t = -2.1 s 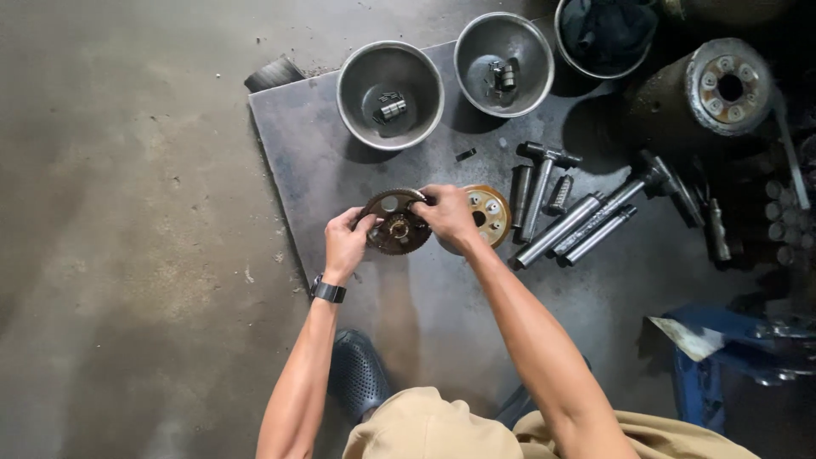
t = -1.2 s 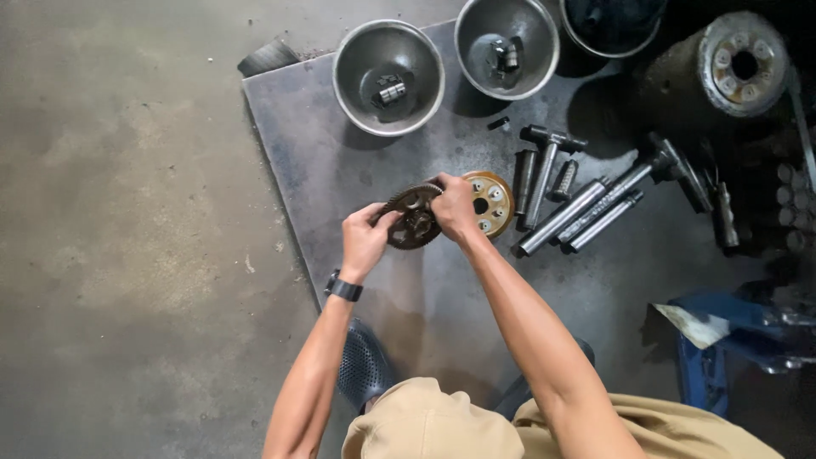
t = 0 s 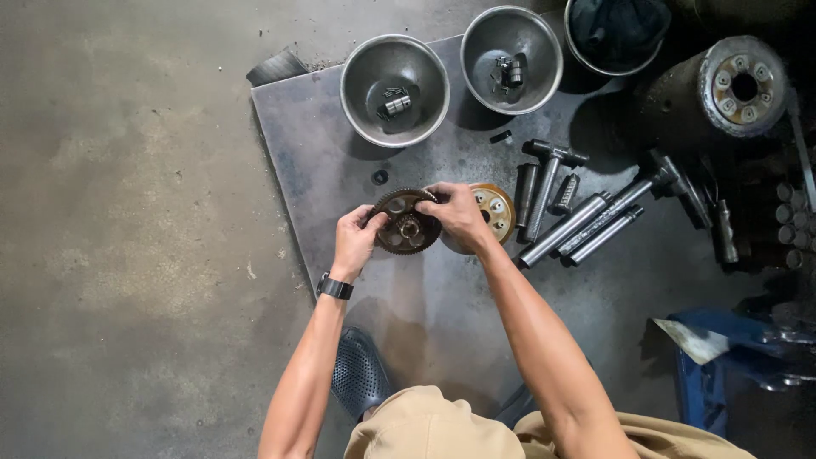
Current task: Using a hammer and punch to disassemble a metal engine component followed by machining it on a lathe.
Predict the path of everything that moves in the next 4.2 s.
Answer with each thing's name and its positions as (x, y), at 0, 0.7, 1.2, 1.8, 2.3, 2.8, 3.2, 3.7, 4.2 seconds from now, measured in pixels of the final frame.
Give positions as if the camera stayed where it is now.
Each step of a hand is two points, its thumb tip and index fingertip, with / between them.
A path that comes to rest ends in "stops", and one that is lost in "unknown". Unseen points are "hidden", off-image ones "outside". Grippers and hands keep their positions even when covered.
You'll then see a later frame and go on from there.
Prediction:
dark steel gear with holes: (407, 222) (405, 225) (410, 233) (395, 199) (405, 211) (407, 215) (409, 219) (405, 227) (415, 228)
right hand: (420, 206)/(420, 193) (421, 205)/(422, 195) (427, 212)/(427, 203) (422, 202)/(422, 191) (419, 190)/(418, 178) (421, 195)/(423, 182) (423, 206)/(422, 198) (419, 216)/(418, 205) (436, 210)/(433, 194)

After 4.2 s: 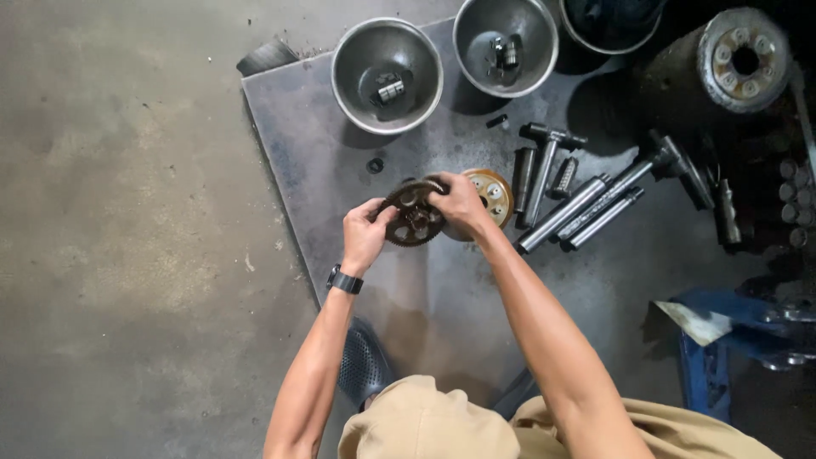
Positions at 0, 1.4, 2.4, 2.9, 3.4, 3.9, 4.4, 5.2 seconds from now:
dark steel gear with holes: (413, 213) (315, 159) (313, 166) stops
black rubber damper rings: (375, 166) (375, 166) (452, 158) (495, 154) (574, 149) (548, 185) (580, 159) hidden
left hand: (395, 206)/(396, 197) (328, 199)/(332, 175) (378, 171)/(375, 161) (488, 141)/(491, 119) (506, 133)/(503, 135) (535, 171)/(549, 144) (546, 180)/(554, 160) (471, 227)/(467, 173)
right hand: (434, 195)/(431, 178) (412, 204)/(409, 180) (424, 158)/(419, 153) (520, 132)/(496, 134) (569, 132)/(556, 135) (580, 154)/(536, 162) (605, 128)/(574, 130) (577, 86)/(565, 88)

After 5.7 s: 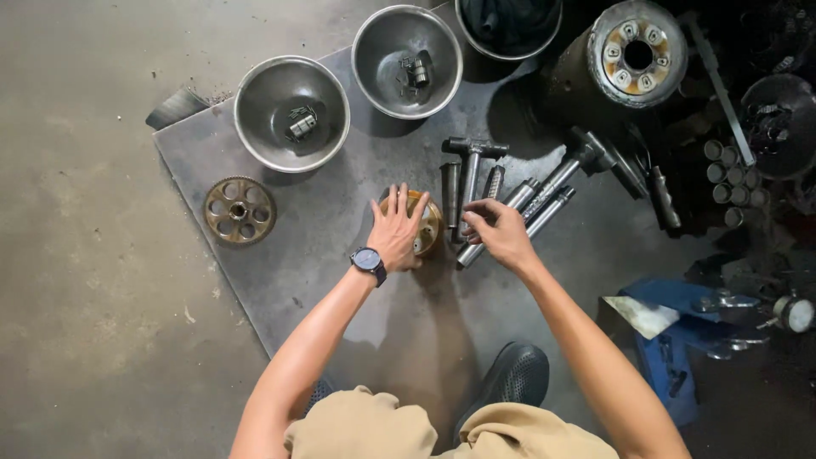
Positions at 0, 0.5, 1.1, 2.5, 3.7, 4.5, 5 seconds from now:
golden clutch basket: (411, 223) (343, 230) (333, 240) (329, 237) (329, 237) (558, 177) hidden
small metal scraps: hidden (390, 219) (390, 219) hidden (449, 206) (678, 189) hidden
left hand: (420, 270)/(426, 193) (365, 265)/(327, 193) (357, 271)/(323, 208) (392, 212)/(393, 210) (362, 254)/(333, 190) (555, 196)/(544, 125) (462, 174)/(463, 157)
right hand: (468, 213)/(465, 209) (430, 228)/(429, 218) (424, 218)/(425, 209) (423, 196)/(430, 195) (449, 186)/(439, 199) (689, 181)/(665, 178) outside

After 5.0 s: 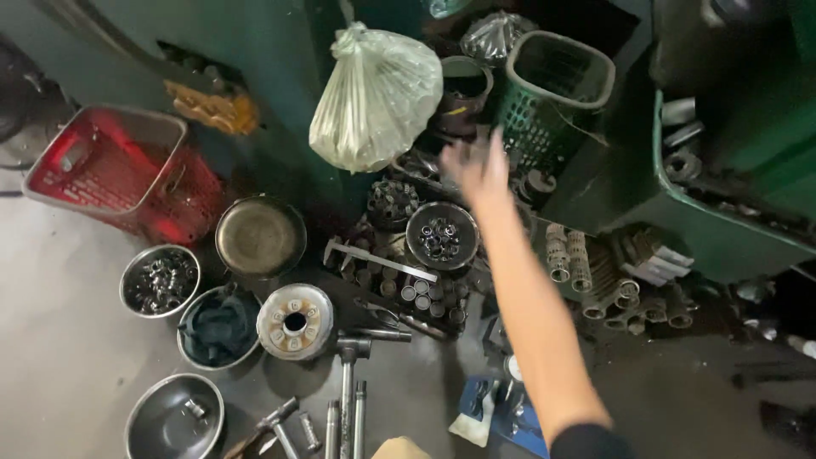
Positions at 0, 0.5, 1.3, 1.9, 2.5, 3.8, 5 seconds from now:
right hand: (499, 147)/(475, 152) (297, 411)/(291, 384) unknown

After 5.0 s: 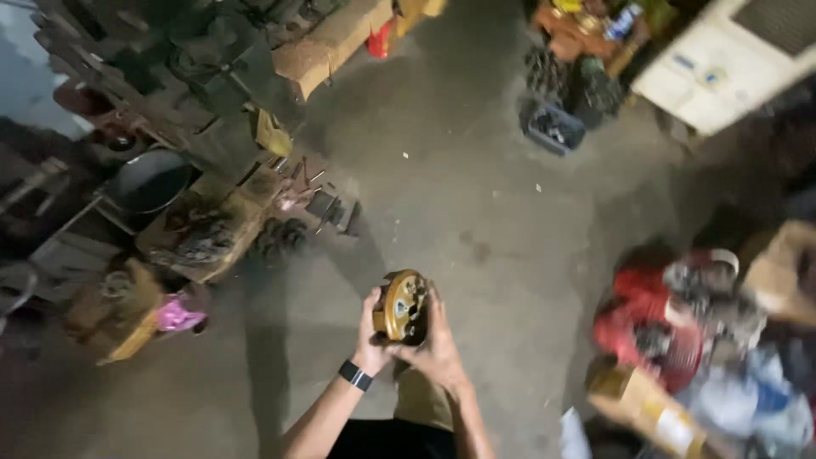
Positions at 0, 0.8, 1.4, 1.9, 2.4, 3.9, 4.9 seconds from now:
golden clutch basket: (403, 307) outside outside outside outside stops
left hand: (370, 291)/(405, 288) outside/(441, 14) outside outside outside outside outside
right hand: (390, 347)/(431, 283) outside outside outside outside outside outside

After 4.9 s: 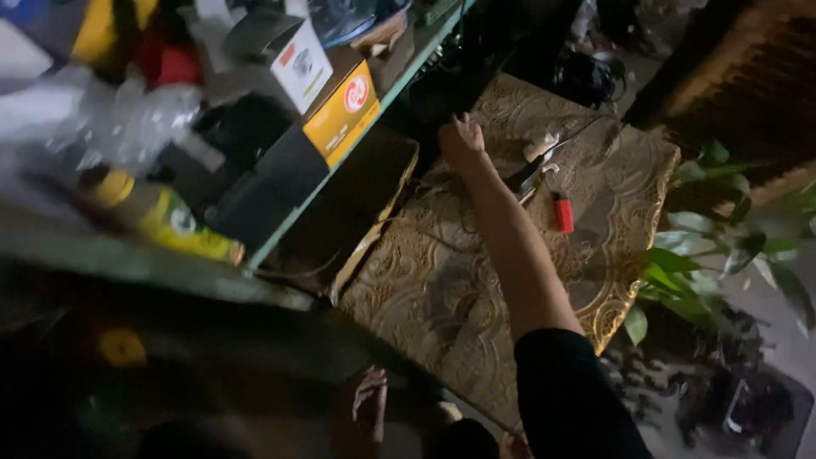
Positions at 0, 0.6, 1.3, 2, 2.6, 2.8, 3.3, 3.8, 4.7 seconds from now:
left hand: (364, 383)/(372, 371) (427, 319)/(432, 301) (389, 330)/(400, 322) outside outside outside outside unknown
right hand: (449, 140)/(451, 130) (503, 170)/(506, 172) (519, 177)/(530, 178) outside outside outside outside unknown

